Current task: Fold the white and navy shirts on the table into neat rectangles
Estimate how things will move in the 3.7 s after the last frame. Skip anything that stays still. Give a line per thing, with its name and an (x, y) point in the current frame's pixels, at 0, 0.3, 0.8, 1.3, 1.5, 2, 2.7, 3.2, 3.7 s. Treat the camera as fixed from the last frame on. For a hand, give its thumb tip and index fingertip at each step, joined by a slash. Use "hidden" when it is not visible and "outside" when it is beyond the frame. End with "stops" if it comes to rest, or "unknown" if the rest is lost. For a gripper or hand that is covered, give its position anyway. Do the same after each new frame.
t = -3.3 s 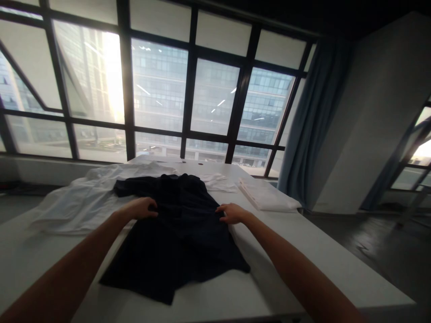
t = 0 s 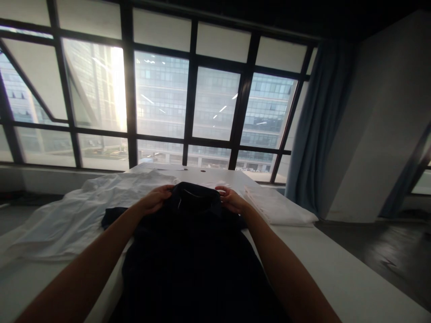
left hand: (174, 195)/(177, 188) (171, 198)/(174, 179) (169, 200)/(175, 202) (167, 200)/(172, 199) (164, 197)/(170, 197) (196, 211)/(198, 211) (160, 211)/(160, 209) (148, 206)/(144, 204) (180, 203)/(174, 207)
right hand: (219, 201)/(217, 189) (222, 201)/(218, 185) (218, 196)/(222, 191) (217, 207)/(209, 205) (216, 202)/(213, 202) (209, 205)/(201, 201) (235, 222)/(235, 220) (255, 220)/(256, 218) (207, 207)/(207, 203)

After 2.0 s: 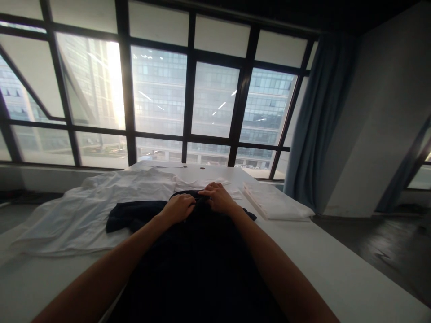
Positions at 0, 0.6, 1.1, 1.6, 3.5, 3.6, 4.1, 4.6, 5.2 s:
navy short-sleeved shirt: (194, 256) (192, 255) (193, 256) (191, 246) (194, 240) (194, 243) (193, 248) (191, 249) (195, 251)
left hand: (195, 206)/(196, 207) (160, 207)/(160, 205) (148, 203)/(144, 200) (180, 199)/(173, 203) (166, 203)/(166, 200) (172, 213)/(173, 206) (149, 250)/(163, 250) unknown
right hand: (208, 200)/(200, 196) (233, 217)/(233, 215) (253, 215)/(254, 213) (206, 203)/(205, 199) (228, 207)/(229, 205) (222, 214)/(225, 209) (223, 238)/(225, 236) (235, 269)/(228, 254) (246, 257)/(258, 254)

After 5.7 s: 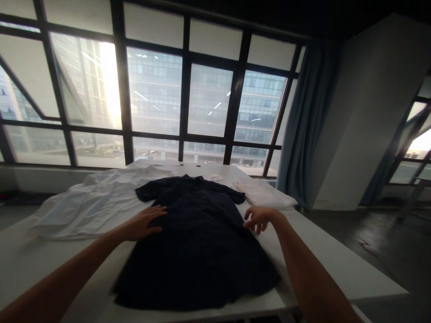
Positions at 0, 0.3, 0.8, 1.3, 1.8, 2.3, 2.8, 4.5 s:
navy short-sleeved shirt: (197, 236) (195, 238) (194, 239) (192, 224) (193, 226) (198, 226) (197, 228) (197, 237)
left hand: (162, 230)/(168, 216) (156, 246)/(166, 223) (151, 194)/(149, 196) (145, 193)/(141, 194) (151, 174)/(146, 175) (195, 205)/(196, 200) (179, 202)/(179, 195) (193, 211)/(193, 203)
right hand: (243, 228)/(244, 220) (234, 223)/(228, 212) (235, 199)/(236, 202) (237, 196)/(241, 196) (234, 194)/(239, 192) (233, 191)/(237, 189) unknown

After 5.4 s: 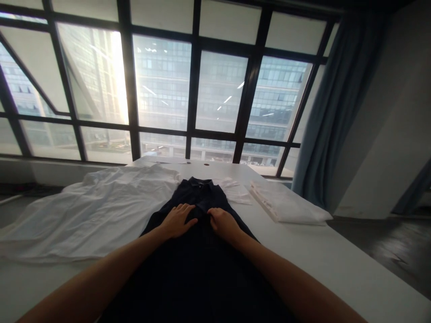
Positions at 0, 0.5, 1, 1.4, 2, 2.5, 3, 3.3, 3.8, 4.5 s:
navy short-sleeved shirt: (199, 249) (199, 249) (196, 243) (196, 239) (197, 229) (197, 216) (197, 234) stops
left hand: (197, 219)/(196, 207) (198, 227)/(204, 217) (198, 227)/(204, 217) (187, 193)/(186, 189) (184, 185)/(182, 185) (184, 162)/(181, 159) (171, 212)/(169, 202) (156, 222)/(148, 219) (150, 250)/(144, 243) (147, 244)/(149, 232)
right hand: (212, 218)/(206, 216) (209, 218)/(210, 210) (210, 199)/(215, 193) (216, 192)/(219, 189) (218, 187)/(219, 186) (215, 166)/(222, 162) (226, 214)/(228, 205) (241, 225)/(248, 225) (245, 233)/(246, 231) (244, 234)/(246, 228)

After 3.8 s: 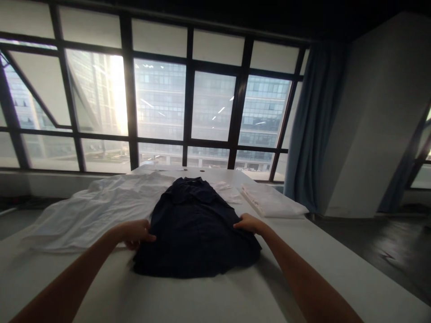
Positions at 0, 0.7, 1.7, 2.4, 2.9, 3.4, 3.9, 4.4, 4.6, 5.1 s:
navy short-sleeved shirt: (195, 227) (194, 228) (193, 227) (202, 227) (199, 228) (194, 227) (194, 230) (192, 234) (192, 237) (194, 241)
left hand: (155, 241)/(149, 236) (152, 235)/(153, 227) (143, 236)/(141, 233) (190, 231)/(193, 225) unknown
right hand: (234, 226)/(236, 225) (234, 227)/(236, 223) (234, 228)/(237, 225) (234, 226)/(237, 225) (221, 220)/(215, 209) (204, 242)/(201, 227) (211, 270)/(201, 233) (207, 277)/(196, 238) (202, 247)/(200, 227) (208, 232)/(206, 229)

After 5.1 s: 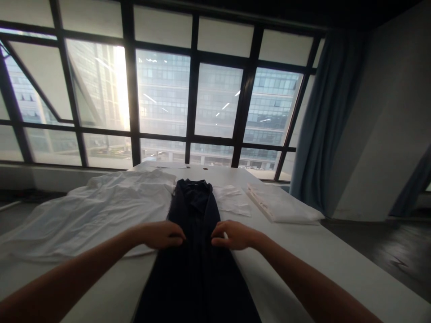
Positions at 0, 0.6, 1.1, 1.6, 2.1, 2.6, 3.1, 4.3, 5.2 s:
navy short-sleeved shirt: (197, 249) (193, 226) (195, 227) (194, 227) (196, 231) (195, 236) (196, 234) (195, 235) (195, 254)
left hand: (182, 241)/(186, 238) (180, 188)/(180, 188) (183, 189)/(180, 183) (184, 179)/(182, 179) (187, 180)/(184, 178) (184, 202)/(183, 202) (188, 192)/(189, 189) (194, 214)/(196, 205) (158, 238)/(172, 234)
right hand: (213, 241)/(210, 236) (210, 190)/(208, 189) (206, 189)/(208, 186) (208, 181)/(207, 185) (210, 185)/(213, 183) (184, 205)/(188, 209) (190, 212)/(190, 203) (194, 213)/(191, 201) (235, 233)/(222, 221)

